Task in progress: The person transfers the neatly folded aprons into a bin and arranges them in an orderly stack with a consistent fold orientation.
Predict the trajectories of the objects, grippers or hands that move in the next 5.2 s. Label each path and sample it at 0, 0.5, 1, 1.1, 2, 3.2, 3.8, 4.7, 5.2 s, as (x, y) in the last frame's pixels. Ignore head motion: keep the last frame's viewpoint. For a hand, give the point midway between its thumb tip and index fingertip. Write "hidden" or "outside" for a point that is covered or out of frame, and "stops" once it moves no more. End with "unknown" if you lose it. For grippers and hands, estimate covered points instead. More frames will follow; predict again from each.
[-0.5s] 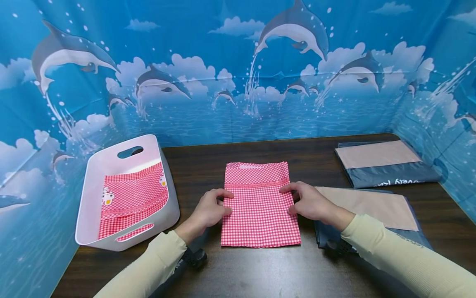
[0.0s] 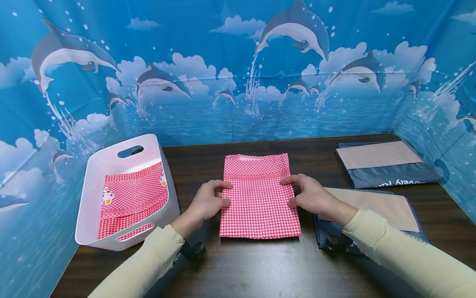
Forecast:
red and white checkered folded apron: (258, 195) (256, 188) (254, 181) (254, 179) (254, 164) (224, 171) (205, 172) (162, 177) (144, 182)
left hand: (226, 194) (222, 187) (219, 180) (219, 177) (215, 161) (187, 167) (167, 169) (123, 176) (103, 180)
right hand: (277, 193) (277, 186) (276, 179) (276, 177) (277, 162) (248, 167) (229, 167) (188, 167) (172, 173)

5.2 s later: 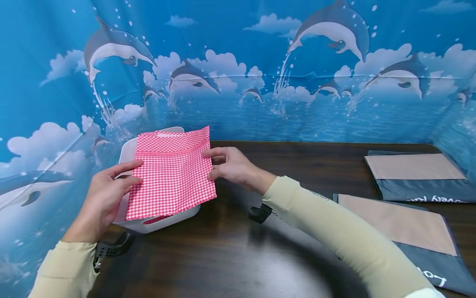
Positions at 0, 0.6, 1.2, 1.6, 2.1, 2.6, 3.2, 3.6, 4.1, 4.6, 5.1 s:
red and white checkered folded apron: (172, 172) (158, 176) (154, 174) (150, 174) (149, 174) (149, 173) (150, 173) (150, 174) (151, 177) (159, 183) (159, 183)
left hand: (136, 167) (120, 175) (115, 174) (111, 174) (110, 176) (112, 177) (113, 177) (112, 177) (114, 177) (117, 177) (118, 176)
right hand: (198, 166) (185, 168) (180, 167) (177, 167) (176, 169) (176, 166) (176, 167) (176, 167) (175, 167) (175, 167) (185, 165)

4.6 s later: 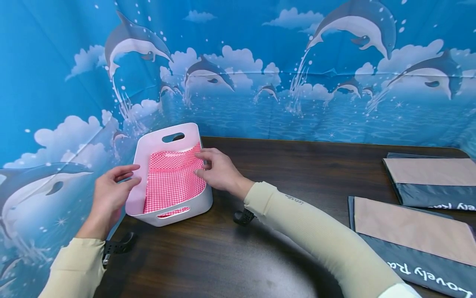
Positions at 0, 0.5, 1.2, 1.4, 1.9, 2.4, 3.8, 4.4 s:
gray and beige folded apron with white lettering: (416, 247) (416, 247) (416, 247) (416, 247) (416, 247) (413, 239) (379, 232) (341, 220)
left hand: (134, 171) (134, 170) (215, 183) (246, 198) (322, 213) (353, 216) (332, 227) (298, 228)
right hand: (189, 163) (199, 162) (268, 189) (299, 194) (361, 208) (379, 218) (349, 214) (309, 207)

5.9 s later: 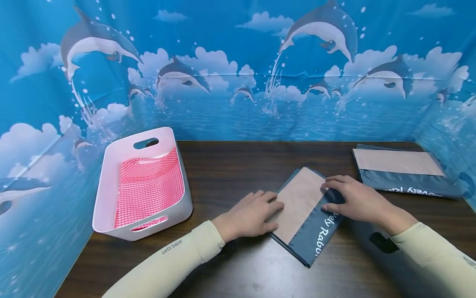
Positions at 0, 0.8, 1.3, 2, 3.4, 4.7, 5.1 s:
gray and beige folded apron with white lettering: (306, 214) (302, 215) (301, 215) (295, 205) stops
left hand: (275, 215) (271, 234) (275, 220) (270, 220) (268, 205) (270, 203) (269, 201)
right hand: (315, 199) (308, 196) (314, 207) (307, 211) (305, 200) stops

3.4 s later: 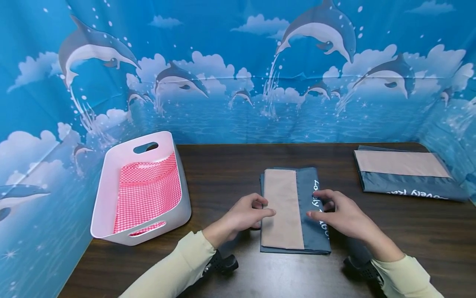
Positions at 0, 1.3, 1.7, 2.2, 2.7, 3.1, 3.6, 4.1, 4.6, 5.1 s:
gray and beige folded apron with white lettering: (294, 209) (293, 208) (292, 207) (289, 207) (288, 207) (288, 208) (288, 208) (287, 204) (288, 195) (288, 184)
left hand: (267, 208) (269, 207) (267, 204) (266, 203) (267, 204) (266, 206) (263, 210) (262, 206) (260, 198) (259, 186)
right hand: (305, 203) (303, 203) (303, 203) (299, 206) (297, 206) (299, 210) (300, 210) (300, 206) (300, 197) (303, 186)

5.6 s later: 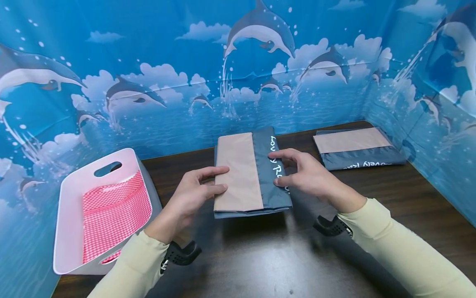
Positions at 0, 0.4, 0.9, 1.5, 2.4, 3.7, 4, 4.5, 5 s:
gray and beige folded apron with white lettering: (250, 171) (248, 170) (248, 169) (244, 167) (243, 166) (230, 168) (222, 168) (206, 171) (187, 174)
left hand: (221, 177) (218, 175) (217, 173) (213, 172) (210, 167) (197, 169) (189, 169) (173, 173) (152, 176)
right hand: (266, 168) (264, 166) (264, 165) (260, 163) (259, 161) (246, 162) (238, 162) (223, 164) (204, 165)

